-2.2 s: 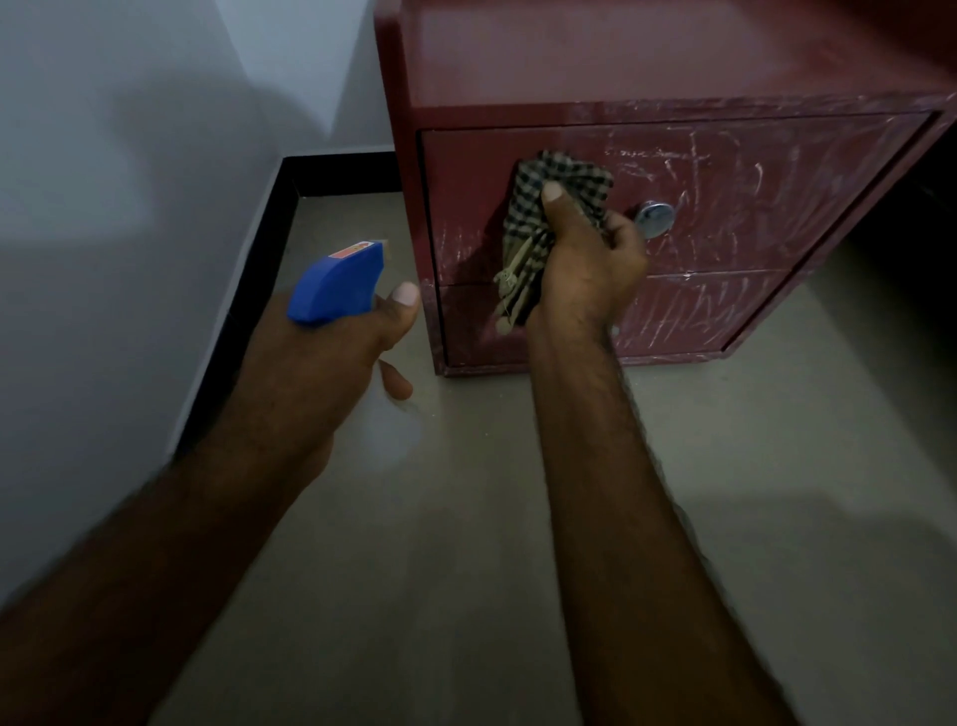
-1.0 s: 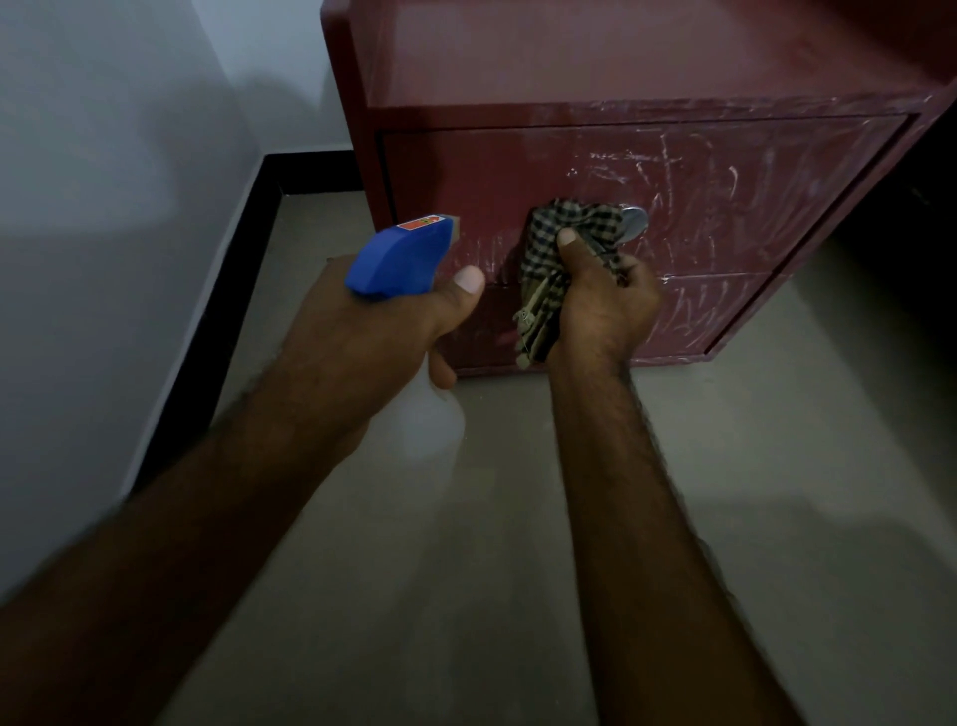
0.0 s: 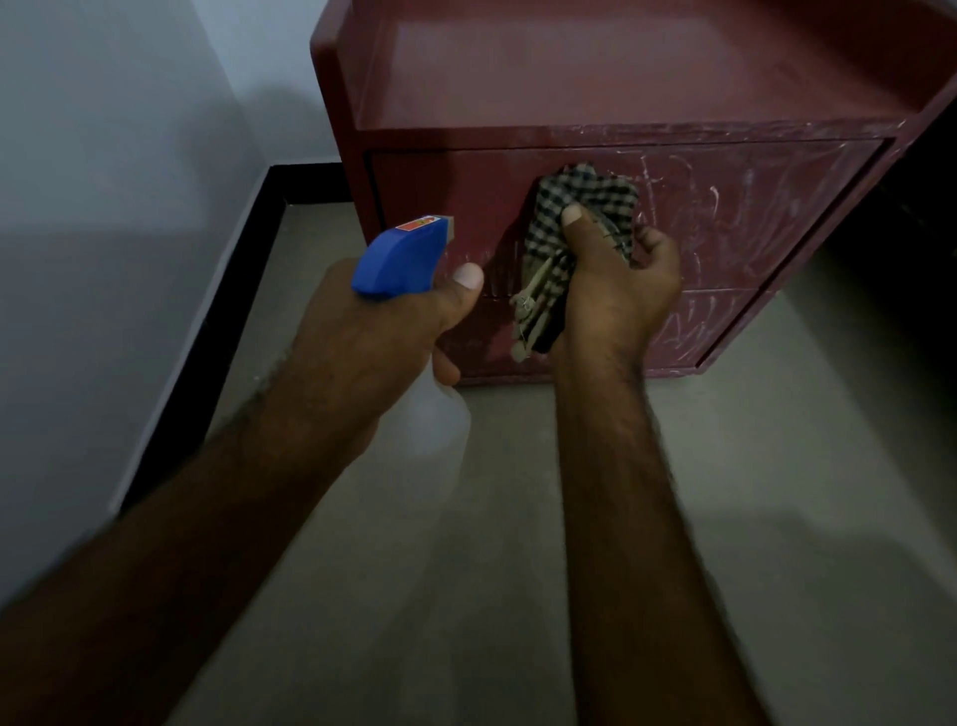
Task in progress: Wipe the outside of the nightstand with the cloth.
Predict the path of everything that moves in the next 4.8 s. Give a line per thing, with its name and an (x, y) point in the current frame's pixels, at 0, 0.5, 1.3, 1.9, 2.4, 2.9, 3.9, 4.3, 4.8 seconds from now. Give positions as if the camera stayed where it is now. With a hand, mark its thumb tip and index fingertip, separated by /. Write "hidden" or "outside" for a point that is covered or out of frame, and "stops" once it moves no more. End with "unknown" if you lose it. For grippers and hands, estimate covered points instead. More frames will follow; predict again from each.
translucent spray bottle with blue head: (414, 386) (391, 382) (347, 393) (325, 424) (307, 449) (282, 448) (279, 416) (282, 410) (288, 412)
green and black checkered cloth: (565, 247) (540, 274) (472, 371) (458, 356) (426, 352) (401, 354) (388, 349) (389, 334) (399, 342)
left hand: (473, 256)/(442, 274) (446, 262)/(420, 274) (399, 278)/(375, 271) unknown
right hand: (566, 208)/(615, 223) (526, 284)/(538, 260) (474, 368)/(467, 355) (463, 350)/(460, 334) (423, 345)/(435, 335) (398, 323)/(447, 320) (377, 321)/(427, 313) (380, 309)/(439, 306) (391, 307)/(440, 305)

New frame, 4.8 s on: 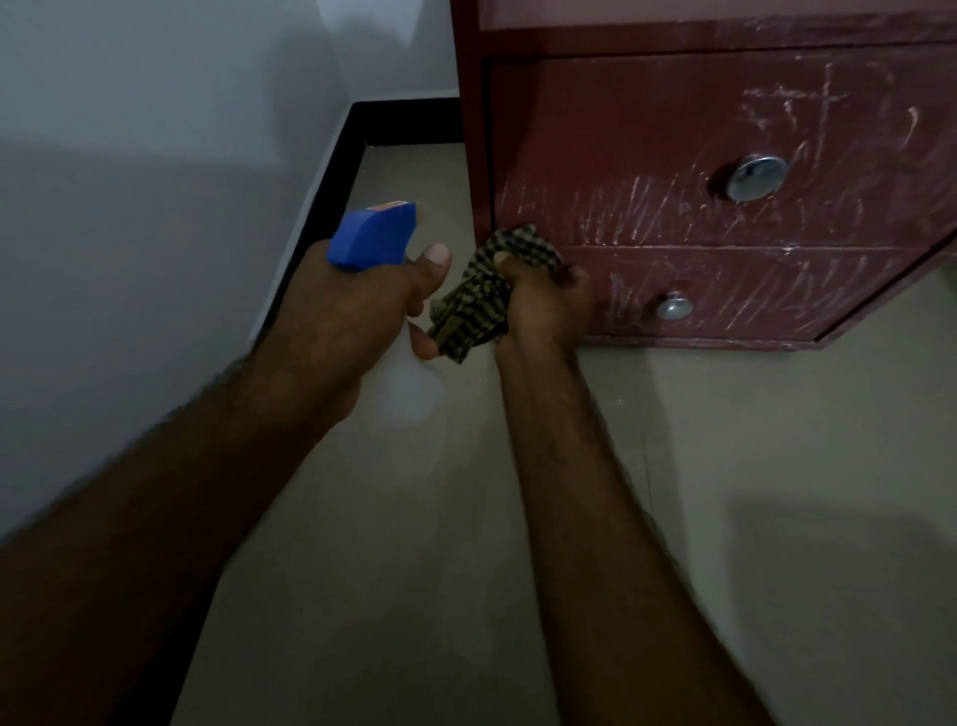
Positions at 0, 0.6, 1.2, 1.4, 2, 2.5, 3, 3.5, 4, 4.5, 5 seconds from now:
translucent spray bottle with blue head: (389, 350) (401, 354) (412, 353) (417, 353) (436, 351) (428, 347) (405, 349) (387, 350) (376, 351) (407, 350) (428, 353)
green and black checkered cloth: (490, 289) (512, 278) (536, 271) (541, 295) (559, 269) (545, 266) (522, 236) (500, 233) (487, 251) (527, 307) (551, 316)
left hand: (448, 249)/(424, 261) (461, 250)/(431, 247) (475, 250)/(449, 251) (482, 254)/(456, 266) (504, 252)/(472, 268) (492, 249)/(455, 253) (465, 244)/(439, 237) (447, 237)/(416, 233) (436, 242)/(403, 241) (472, 240)/(447, 250) (499, 252)/(470, 268)
right hand: (488, 249)/(535, 252) (518, 246)/(559, 251) (542, 248)/(583, 254) (545, 260)/(588, 270) (565, 231)/(605, 242) (550, 222)/(583, 233) (529, 193)/(563, 208) (507, 200)/(544, 217) (505, 212)/(529, 231) (536, 291)/(521, 281) (585, 292)/(552, 283)

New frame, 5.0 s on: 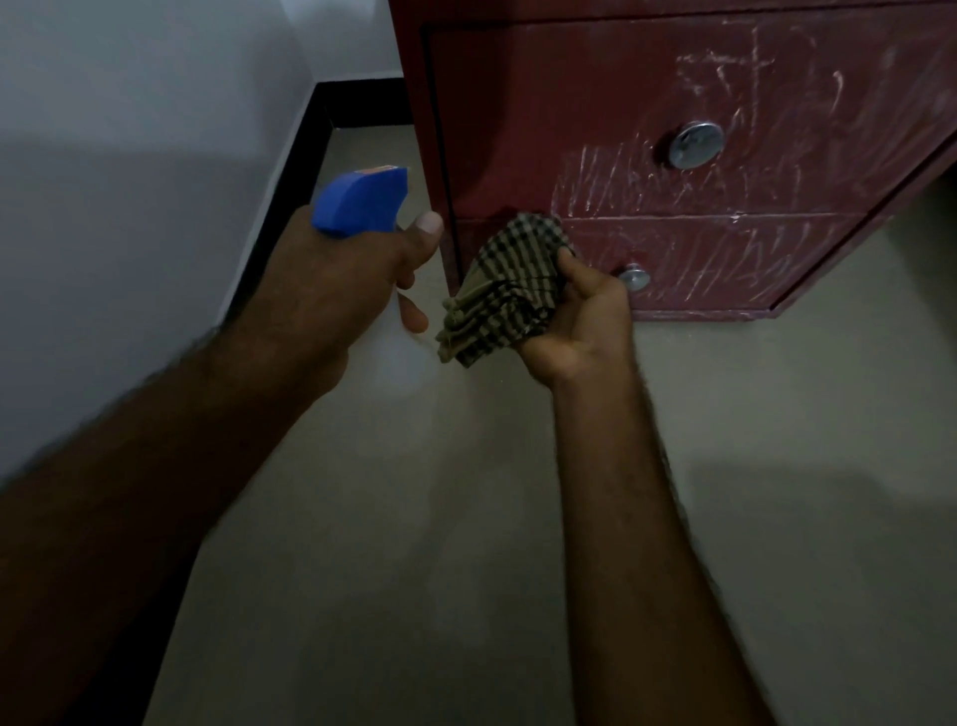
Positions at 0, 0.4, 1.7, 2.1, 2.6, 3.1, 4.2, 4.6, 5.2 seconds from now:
translucent spray bottle with blue head: (378, 320) (396, 323) (424, 317) (450, 327) (447, 324) (436, 318) (436, 313) (446, 311) (462, 312)
green and black checkered cloth: (508, 287) (514, 248) (559, 258) (589, 270) (564, 236) (540, 257) (581, 237) (597, 232) (616, 239)
left hand: (441, 218)/(417, 236) (458, 223)/(436, 244) (499, 223)/(477, 226) (516, 235)/(489, 231) (509, 240)/(495, 240) (498, 230)/(481, 234) (507, 211)/(485, 212) (512, 213)/(491, 213) (531, 221)/(503, 218)
right hand: (539, 262)/(509, 255) (550, 222)/(520, 210) (558, 242)/(583, 247) (582, 268)/(598, 257) (556, 221)/(607, 240) (554, 219)/(616, 234) (601, 211)/(657, 233) (621, 202)/(673, 229) (637, 215)/(688, 240)

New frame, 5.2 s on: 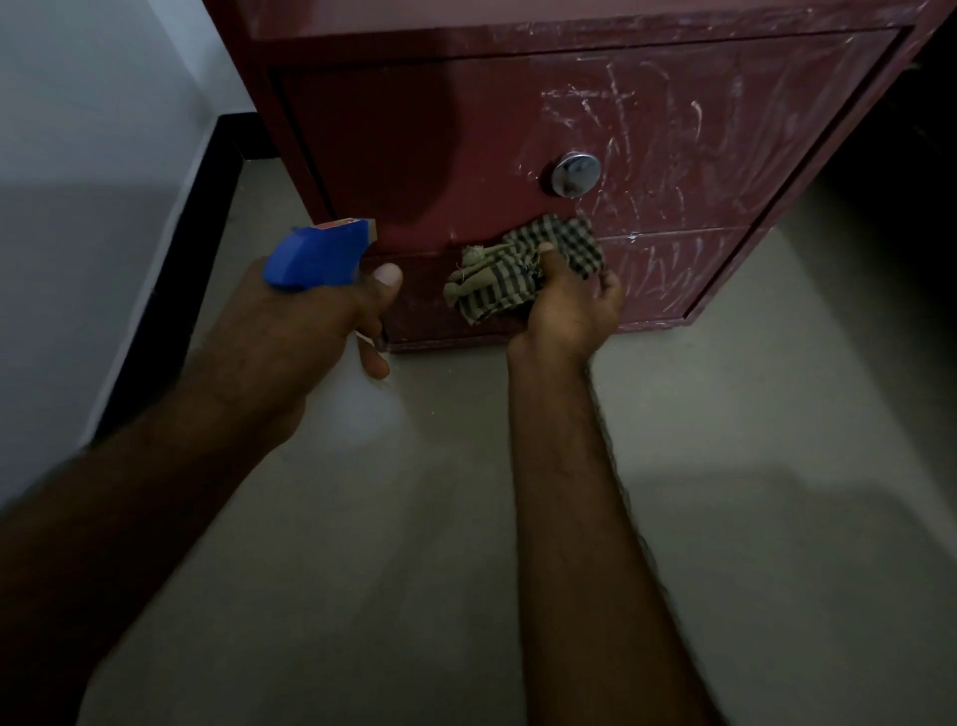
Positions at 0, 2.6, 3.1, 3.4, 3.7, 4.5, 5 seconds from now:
translucent spray bottle with blue head: (341, 367) hidden hidden (322, 362) (340, 366) (493, 375) (480, 368)
green and black checkered cloth: (520, 266) hidden hidden hidden (552, 301) (624, 323) (591, 272)

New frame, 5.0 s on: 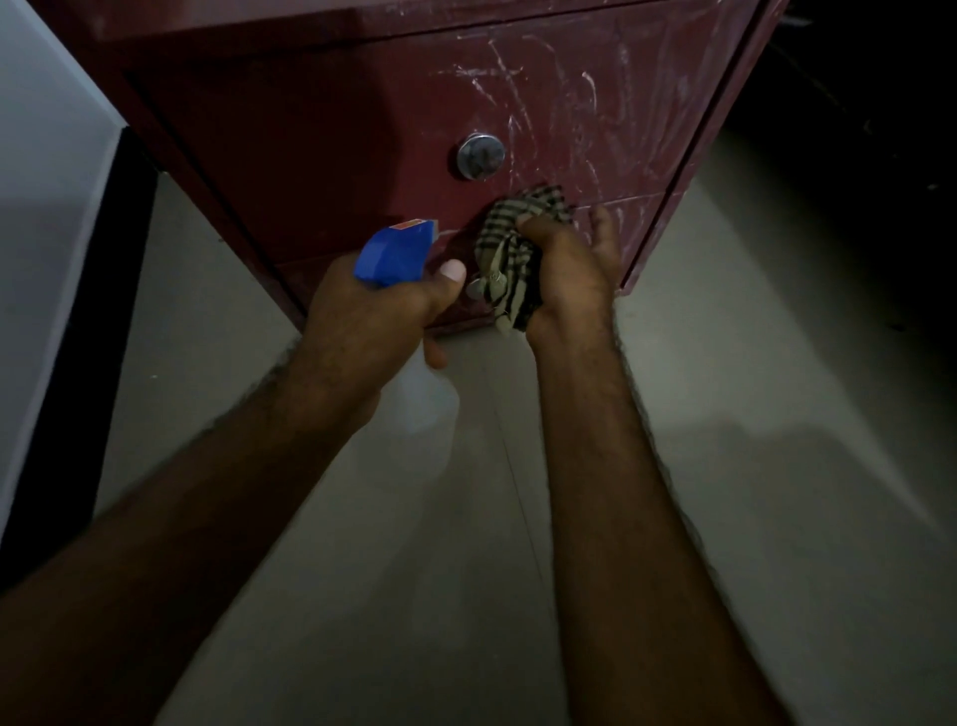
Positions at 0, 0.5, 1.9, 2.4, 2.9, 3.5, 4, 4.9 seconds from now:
translucent spray bottle with blue head: (407, 362) (395, 364) (391, 366) (409, 359) (413, 359) (431, 356) stops
green and black checkered cloth: (516, 253) (516, 246) (554, 229) (585, 227) (596, 230) (615, 228) (639, 214) (675, 197)
left hand: (459, 263)/(437, 257) (450, 263)/(413, 287) (443, 261)/(415, 280) (464, 258)/(426, 282) (470, 257)/(436, 281) (489, 259)/(457, 281) (496, 260)/(462, 284) (498, 261)/(470, 268)
right hand: (517, 234)/(577, 213) (509, 214)/(563, 212) (559, 198)/(621, 194) (582, 203)/(638, 195) (599, 203)/(648, 198) (617, 209)/(664, 206) (649, 192)/(706, 196) (681, 187)/(724, 187)

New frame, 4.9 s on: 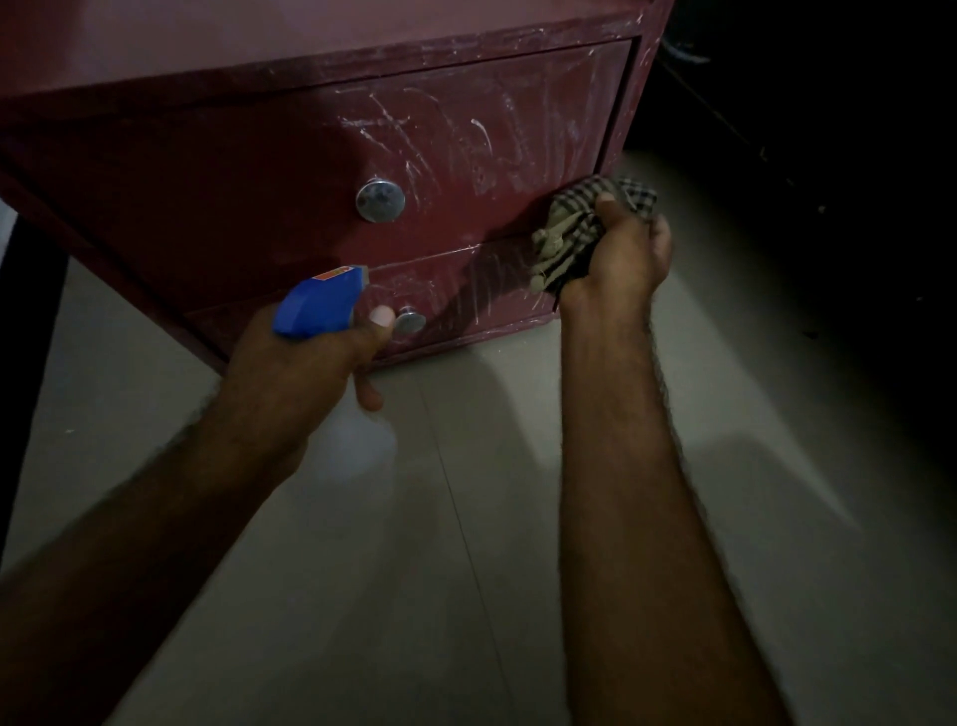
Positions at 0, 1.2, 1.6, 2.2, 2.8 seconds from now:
translucent spray bottle with blue head: (341, 406) (345, 402) (364, 385) (457, 287) (422, 374)
green and black checkered cloth: (585, 229) (593, 192) (597, 185) (590, 216) (582, 212)
left hand: (397, 307)/(373, 314) (401, 297)/(366, 331) (428, 269)/(415, 280) (547, 151)/(515, 156) (507, 245)/(467, 282)
right hand: (587, 220)/(630, 218) (597, 182)/(639, 179) (604, 174)/(661, 170) (594, 203)/(638, 196) (601, 185)/(659, 184)

